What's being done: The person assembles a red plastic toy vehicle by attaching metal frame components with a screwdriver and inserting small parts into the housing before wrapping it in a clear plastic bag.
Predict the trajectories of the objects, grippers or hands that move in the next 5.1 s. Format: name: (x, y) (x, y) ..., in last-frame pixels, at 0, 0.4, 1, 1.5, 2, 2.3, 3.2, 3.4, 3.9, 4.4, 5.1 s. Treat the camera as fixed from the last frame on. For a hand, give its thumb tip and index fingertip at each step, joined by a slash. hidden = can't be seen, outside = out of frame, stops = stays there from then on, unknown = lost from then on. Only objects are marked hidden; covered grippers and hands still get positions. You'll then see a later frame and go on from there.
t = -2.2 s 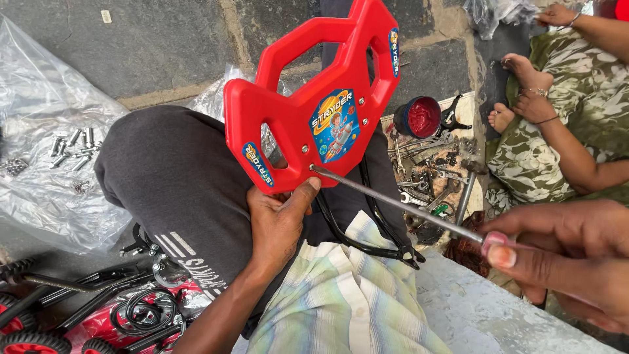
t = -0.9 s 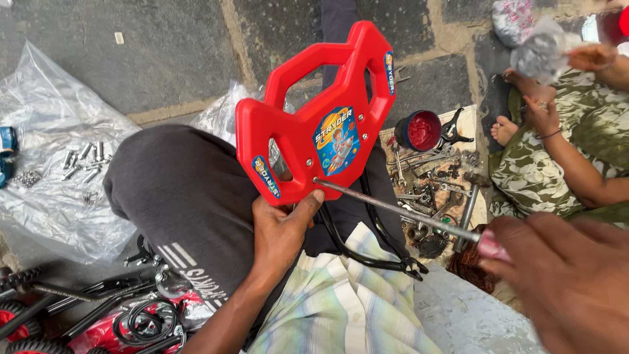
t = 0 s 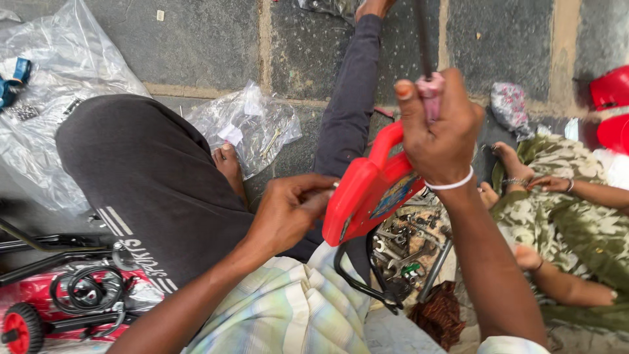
red plastic backrest with black metal frame: (374, 189) (399, 195) (409, 187) (334, 111) (303, 105) (305, 105) (309, 104) (301, 101) (320, 103) (318, 104) (313, 111)
long screwdriver with pink handle: (428, 69) (558, 88) (621, 122) (488, 47) (404, 229) (413, 233) (424, 236) (419, 235) (437, 237) (425, 242) (426, 252)
left hand: (326, 191)/(331, 183) (343, 194)/(359, 176) (329, 215)/(364, 178) (294, 176)/(299, 132) (281, 156)/(279, 131) (282, 158)/(278, 132) (285, 162)/(285, 143) (282, 157)/(282, 145) (294, 158)/(295, 142) (295, 158)/(295, 143) (287, 165)/(290, 152)
right hand: (396, 86)/(421, 104) (495, 85)/(500, 103) (552, 113)/(512, 135) (440, 70)/(461, 78) (447, 272)/(452, 234) (455, 275)/(453, 243) (469, 268)/(476, 239) (468, 264)/(471, 240) (469, 262)/(483, 250) (468, 274)/(487, 261) (464, 289)/(475, 279)

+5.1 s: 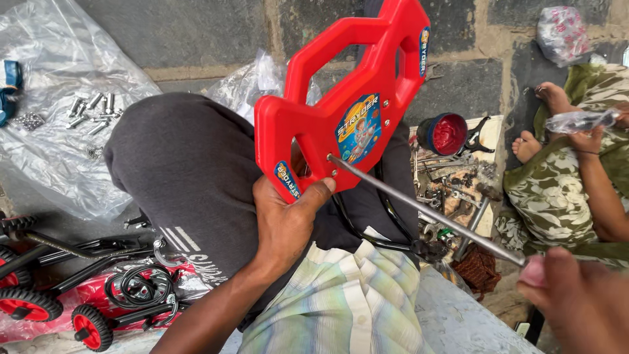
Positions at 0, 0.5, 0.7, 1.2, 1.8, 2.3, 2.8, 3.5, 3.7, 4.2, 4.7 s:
red plastic backrest with black metal frame: (349, 108) (352, 110) (355, 110) (347, 106) (356, 115) (350, 105) (352, 116) (347, 108) (353, 114) (322, 113) (389, 141)
long screwdriver with pink handle: (482, 242) (495, 245) (488, 241) (478, 234) (498, 247) (500, 232) (488, 247) (603, 132) (482, 125) (466, 112) (498, 117)
left hand: (326, 178)/(326, 161) (327, 183)/(324, 157) (330, 182)/(329, 160) (328, 181)/(329, 156) (331, 183)/(332, 169) (328, 186)/(327, 161) (330, 190)/(327, 164) (328, 185)/(324, 156) (332, 183)/(314, 141) (318, 179)/(287, 150) (338, 184)/(335, 170)
right hand: (533, 285)/(544, 271) (582, 249)/(580, 218) (531, 269)/(537, 260) (520, 281)/(528, 265) (539, 272)/(546, 255) (548, 264)/(556, 255) (528, 286)/(540, 262) (558, 187)/(557, 194) (446, 140)/(442, 139) (427, 123)/(418, 133) (477, 105)/(470, 95)

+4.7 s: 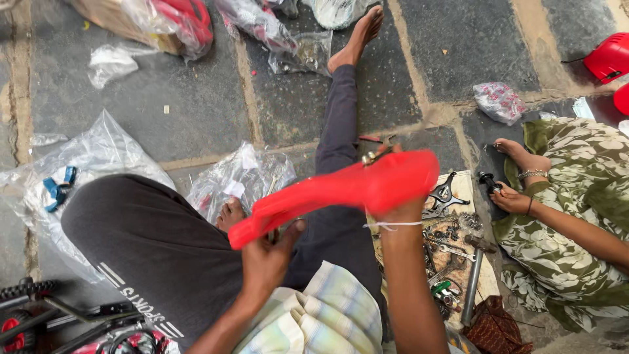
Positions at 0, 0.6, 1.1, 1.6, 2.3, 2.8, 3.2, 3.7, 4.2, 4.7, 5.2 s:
red plastic backrest with black metal frame: (334, 192) (326, 261) (308, 252) (302, 249) (322, 245) (323, 240) (308, 223) (306, 219) (306, 217) (309, 222) (325, 224)
long screwdriver with pink handle: (411, 166) (438, 166) (418, 168) (410, 166) (418, 142) (410, 138) (400, 194) (400, 275) (394, 267) (384, 266) (408, 286)
small silver wrench: hidden (277, 231) (286, 253) (278, 255) hidden hidden hidden hidden hidden hidden hidden
left hand: (296, 231)/(294, 219) (257, 245)/(264, 229) (276, 273)/(279, 249) (267, 274)/(269, 252) (318, 291)/(304, 234) (304, 275)/(311, 227) (277, 262)/(287, 225) (277, 249)/(282, 232) (277, 248)/(285, 230) (277, 249)/(285, 229) (287, 258)/(297, 236)
right hand: (399, 159)/(393, 152) (394, 192)/(389, 194) (369, 196)/(372, 198) (357, 195)/(363, 194) (366, 179)/(373, 179) (361, 172)/(366, 173) (395, 250)/(402, 227) (444, 316)/(435, 280) (448, 303)/(423, 273) (443, 267)/(444, 247) (453, 319)/(466, 299)

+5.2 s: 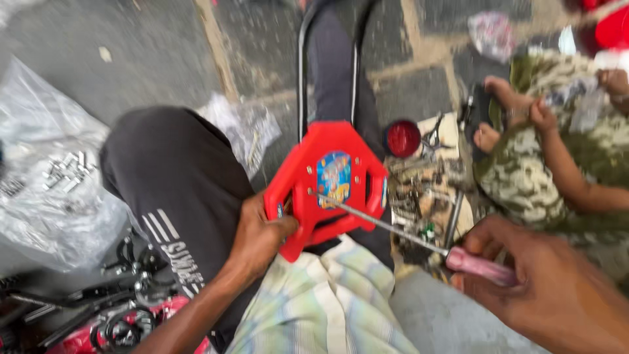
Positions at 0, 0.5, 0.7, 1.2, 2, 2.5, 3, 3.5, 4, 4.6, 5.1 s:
red plastic backrest with black metal frame: (329, 187) (326, 185) (322, 188) (319, 186) (322, 194) (323, 190) (321, 185) (339, 235) (332, 256) (340, 277) (350, 279)
long screwdriver with pink handle: (423, 243) (430, 257) (436, 252) (435, 262) (429, 263) (434, 267) (459, 234) (393, 8) (373, 118) (412, 178) (433, 185)
left hand: (293, 226)/(301, 203) (293, 230)/(299, 205) (293, 233)/(299, 208) (293, 235)/(298, 210) (294, 238)/(301, 214) (299, 236)/(303, 215) (293, 232)/(298, 204) (303, 269)/(309, 243) (314, 264)/(328, 238) (321, 265)/(346, 244) (322, 266)/(341, 252)
right hand: (471, 271)/(481, 251) (468, 297)/(477, 267) (473, 287)/(485, 253) (487, 280)/(494, 278) (472, 294)/(484, 277) (473, 312)/(486, 279) (508, 254)/(502, 239) (427, 42)/(451, 16) (413, 150)/(424, 139) (469, 204)/(473, 172) (490, 219)/(498, 174)

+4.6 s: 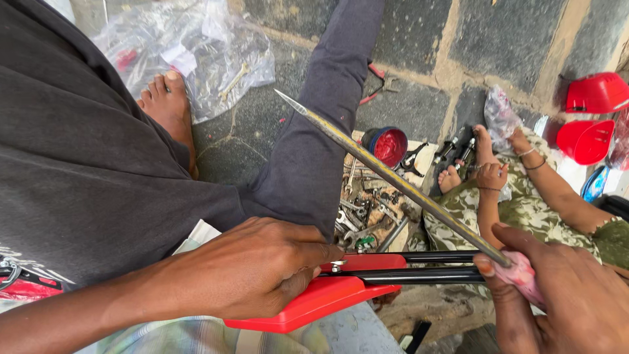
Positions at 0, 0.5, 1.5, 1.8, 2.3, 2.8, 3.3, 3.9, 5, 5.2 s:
red plastic backrest with black metal frame: (319, 290) (322, 291) (297, 206) (301, 205) (297, 180) (291, 182) (282, 213) (273, 228) (278, 221) (276, 221)
long screwdriver with pink handle: (432, 208) (434, 218) (435, 227) (402, 257) (384, 253) (377, 249) (371, 258) (398, 242) (408, 235) (408, 237)
left hand: (306, 272)/(340, 256) (310, 277)/(335, 266) (261, 222)/(286, 173) (267, 210)/(286, 176) (272, 205)/(278, 151) (277, 209)/(281, 152) (251, 251)/(267, 184) (265, 283)/(278, 187) (275, 268)/(287, 174) (275, 268)/(287, 174)
right hand: (486, 263)/(503, 231) (481, 275)/(506, 235) (463, 288)/(488, 256) (436, 300)/(447, 269) (422, 301)/(420, 271) (413, 285)/(417, 268) (411, 291)/(416, 272) (437, 267)/(450, 254) (454, 281)/(464, 246) (454, 282)/(466, 250)

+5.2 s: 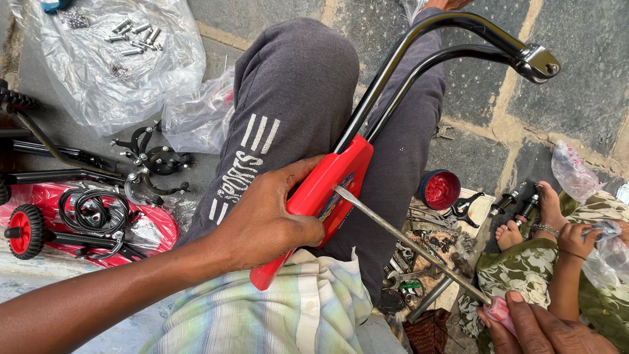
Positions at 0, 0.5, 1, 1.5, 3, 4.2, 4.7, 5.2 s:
long screwdriver with pink handle: (447, 271) (430, 280) (433, 288) (450, 289) (454, 291) (455, 292) (466, 285) (461, 281)
right hand: (497, 330)/(513, 295) (485, 323)/(490, 312) (486, 318)/(481, 310) (494, 312)/(494, 313) (501, 334)/(524, 315) (502, 340)/(512, 315) (515, 316)/(539, 301) (493, 332)/(517, 316)

